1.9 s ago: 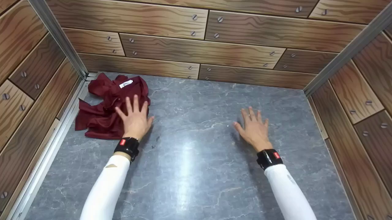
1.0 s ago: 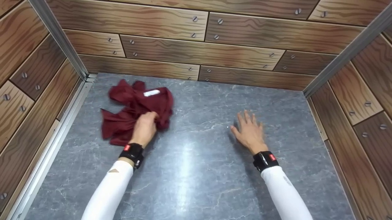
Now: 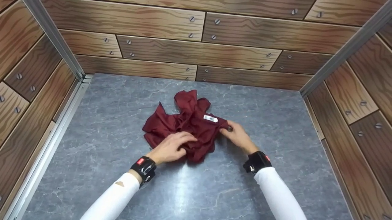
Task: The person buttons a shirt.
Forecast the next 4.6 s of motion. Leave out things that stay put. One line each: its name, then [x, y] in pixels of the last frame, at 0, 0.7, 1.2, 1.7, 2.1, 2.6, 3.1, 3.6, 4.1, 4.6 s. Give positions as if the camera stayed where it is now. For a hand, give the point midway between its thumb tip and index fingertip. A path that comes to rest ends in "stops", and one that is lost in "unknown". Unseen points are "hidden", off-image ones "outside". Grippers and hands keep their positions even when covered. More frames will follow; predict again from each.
maroon short-sleeved shirt: [185, 126] [191, 131] [202, 129] [203, 120] [204, 110] [193, 109] [192, 108] [195, 123] [191, 122] [193, 119]
left hand: [196, 145] [184, 136] [177, 113] [175, 96] [182, 95] [189, 131] [186, 122] [187, 108] [197, 147] [197, 134]
right hand: [224, 130] [230, 121] [241, 115] [247, 101] [244, 93] [219, 133] [220, 124] [228, 110] [215, 130] [215, 124]

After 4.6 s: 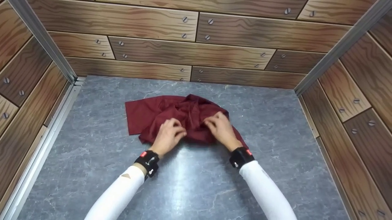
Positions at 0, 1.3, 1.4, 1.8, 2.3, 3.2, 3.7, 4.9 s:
maroon short-sleeved shirt: [189, 120] [193, 143] [193, 144] [189, 151] [189, 150] [194, 145] [194, 145] [197, 147]
left hand: [193, 135] [184, 154] [184, 150] [165, 117] [159, 117] [170, 120] [178, 126] [183, 132]
right hand: [210, 125] [226, 149] [227, 141] [239, 125] [238, 127] [228, 122] [223, 128] [240, 131]

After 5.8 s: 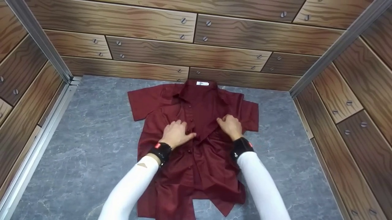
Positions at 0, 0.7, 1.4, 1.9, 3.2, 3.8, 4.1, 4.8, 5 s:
left hand: [195, 134] [196, 137] [208, 136] [201, 135] [195, 125] [195, 106] [196, 104] [178, 120] [160, 126]
right hand: [225, 123] [197, 124] [207, 109] [212, 117] [213, 135] [213, 137] [212, 137] [216, 134] [227, 132]

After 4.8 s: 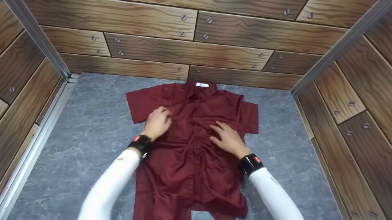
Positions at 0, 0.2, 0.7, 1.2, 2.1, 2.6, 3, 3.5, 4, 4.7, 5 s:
maroon short-sleeved shirt: [192, 150] [192, 150] [193, 149] [195, 144] [195, 141] [198, 128] [199, 123] [198, 126] [198, 129] [197, 131] [196, 137]
left hand: [177, 120] [160, 125] [153, 147] [159, 131] [158, 127] [154, 108] [159, 104] [161, 127] [161, 142] [194, 148] unknown
right hand: [216, 134] [227, 132] [246, 149] [249, 133] [245, 134] [262, 110] [262, 111] [250, 140] [246, 149] [207, 147] [207, 155]

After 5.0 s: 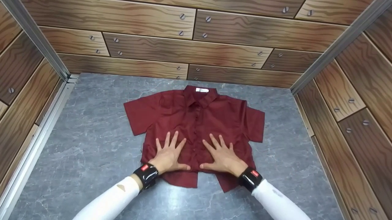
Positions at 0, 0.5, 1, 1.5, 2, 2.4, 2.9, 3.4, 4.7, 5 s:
maroon short-sleeved shirt: [196, 136] [196, 143] [195, 144] [194, 143] [195, 143] [196, 144] [196, 143] [196, 144] [196, 147] [196, 147]
right hand: [208, 154] [208, 156] [208, 139] [208, 141] [209, 139] [212, 116] [210, 110] [215, 103] [221, 121] [249, 123]

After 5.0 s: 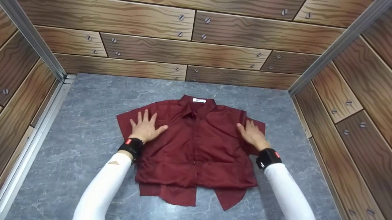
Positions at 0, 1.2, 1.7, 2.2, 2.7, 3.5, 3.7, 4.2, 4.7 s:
maroon short-sleeved shirt: [195, 149] [195, 152] [195, 160] stops
left hand: [169, 122] [188, 142] unknown
right hand: [248, 124] [211, 142] [212, 148] [212, 150] [206, 127] [203, 127] [203, 126] [202, 127] [204, 123]

